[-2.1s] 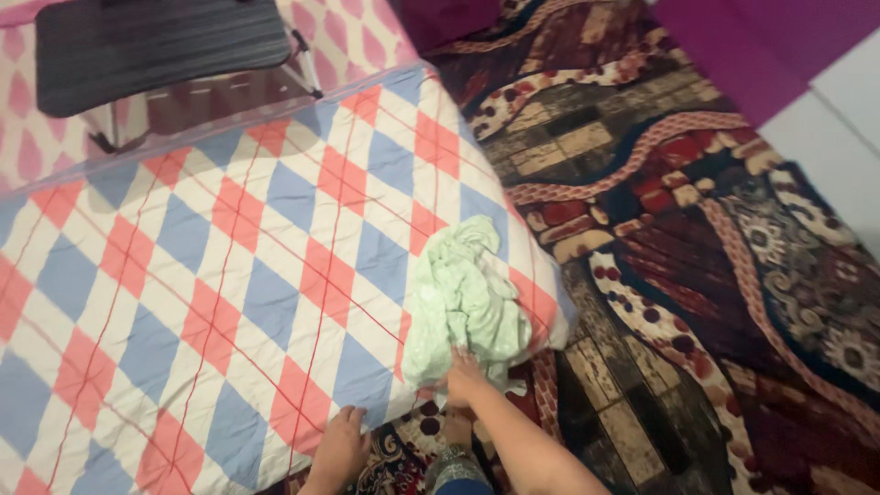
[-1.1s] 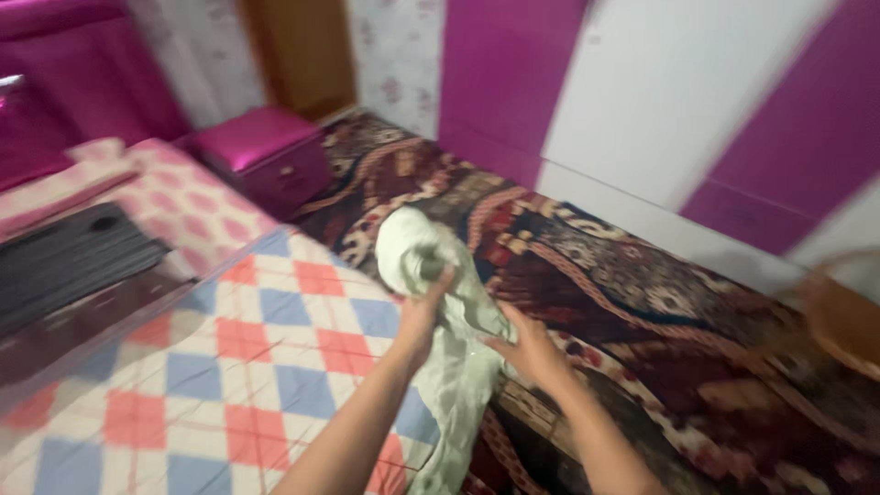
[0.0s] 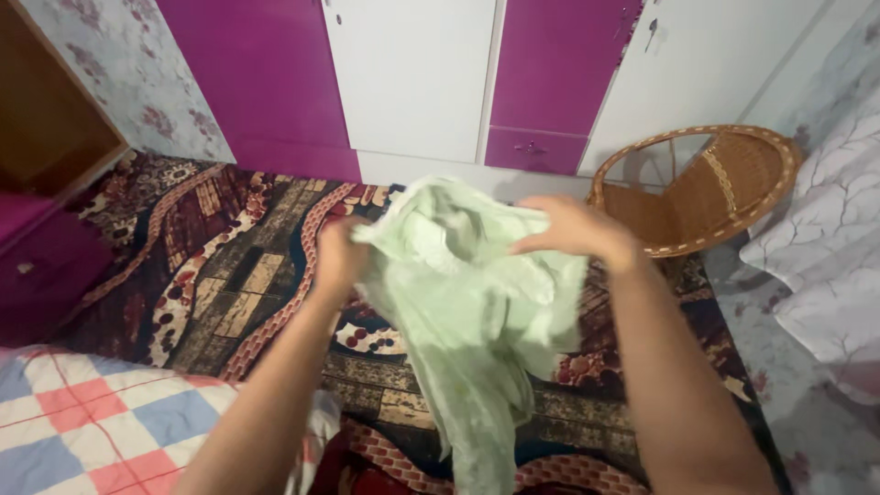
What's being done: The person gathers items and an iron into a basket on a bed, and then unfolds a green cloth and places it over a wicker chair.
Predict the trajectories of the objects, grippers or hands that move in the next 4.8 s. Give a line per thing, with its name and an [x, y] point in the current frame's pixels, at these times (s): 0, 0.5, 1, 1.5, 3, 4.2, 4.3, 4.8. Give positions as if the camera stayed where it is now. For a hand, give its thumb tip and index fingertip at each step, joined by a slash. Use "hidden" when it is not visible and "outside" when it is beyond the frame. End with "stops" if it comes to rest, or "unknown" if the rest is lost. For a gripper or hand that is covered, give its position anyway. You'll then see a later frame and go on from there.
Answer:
light green cloth: [465, 296] [488, 240] [515, 225] [452, 229] [465, 256] [449, 267] [450, 267] [473, 268]
left hand: [366, 250]/[370, 232] [377, 140]/[371, 129] [434, 194]/[432, 183] [425, 114]/[448, 124] [322, 134]/[340, 135] [283, 124]/[301, 127] [288, 123]/[303, 126] [244, 139]/[252, 144]
right hand: [514, 252]/[512, 216] [598, 246]/[594, 226] [636, 149]/[644, 132] [574, 226]/[572, 224] [667, 267]/[672, 263] [731, 276]/[740, 274] [701, 309]/[702, 293] outside

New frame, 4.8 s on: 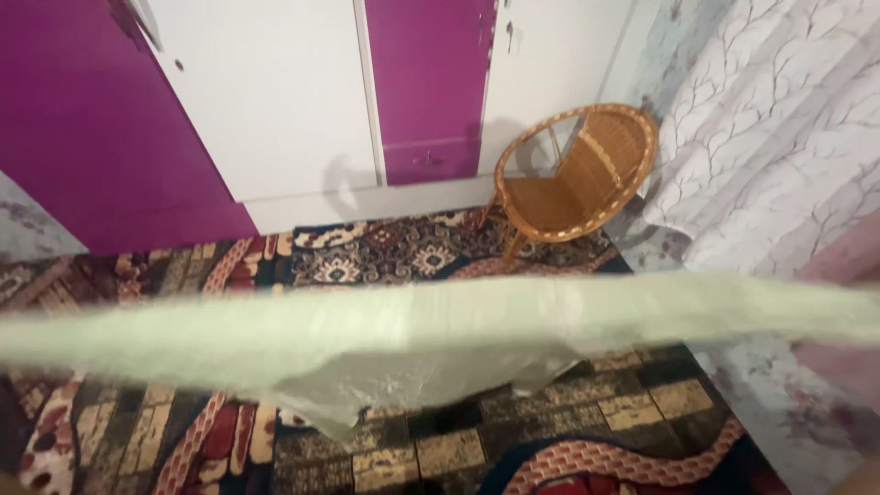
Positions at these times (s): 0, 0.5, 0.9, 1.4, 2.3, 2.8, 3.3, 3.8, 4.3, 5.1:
light green cloth: [426, 337] [451, 339] [453, 361] [424, 323] [392, 244] [381, 358] [492, 215] [551, 159] [587, 24] [573, 164]
left hand: [87, 266]/[102, 267] [322, 235]/[289, 226] [461, 285]/[473, 280] [331, 192]/[321, 207] [419, 345]/[445, 340] [373, 279]/[410, 282] [447, 205]/[480, 209] [519, 161]/[518, 166] [568, 16]/[571, 20] [554, 195]/[557, 190]
right hand: [809, 268]/[812, 261] [591, 220]/[587, 219] [484, 335]/[459, 255] [495, 233]/[506, 210] [394, 9]/outside [496, 309]/[488, 302] [518, 204]/[515, 195] [581, 154]/[577, 153] [636, 21]/[634, 17] [606, 173]/[604, 171]

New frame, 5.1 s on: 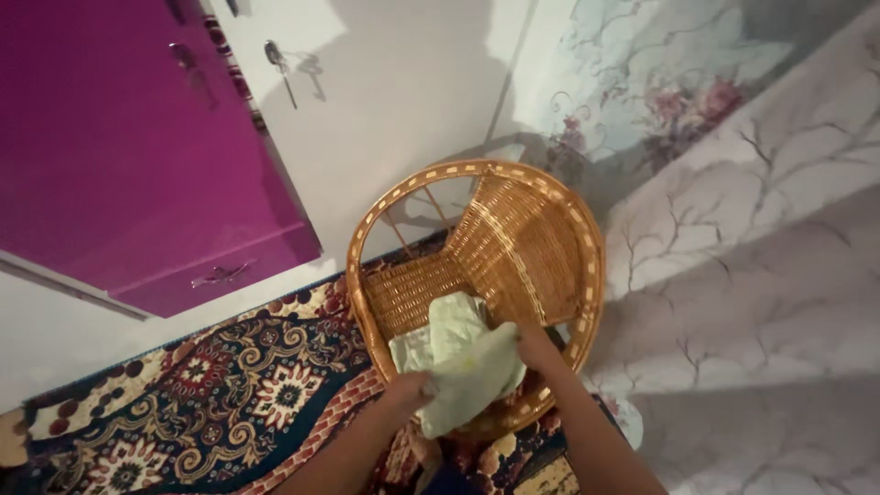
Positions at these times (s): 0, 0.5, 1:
light green cloth: [457, 364] [432, 325] [393, 325]
left hand: [431, 399]/[437, 381] [385, 327]/[380, 321] [144, 443]/[87, 432]
right hand: [514, 336]/[510, 325] [451, 279]/[448, 261] [215, 366]/[198, 337]

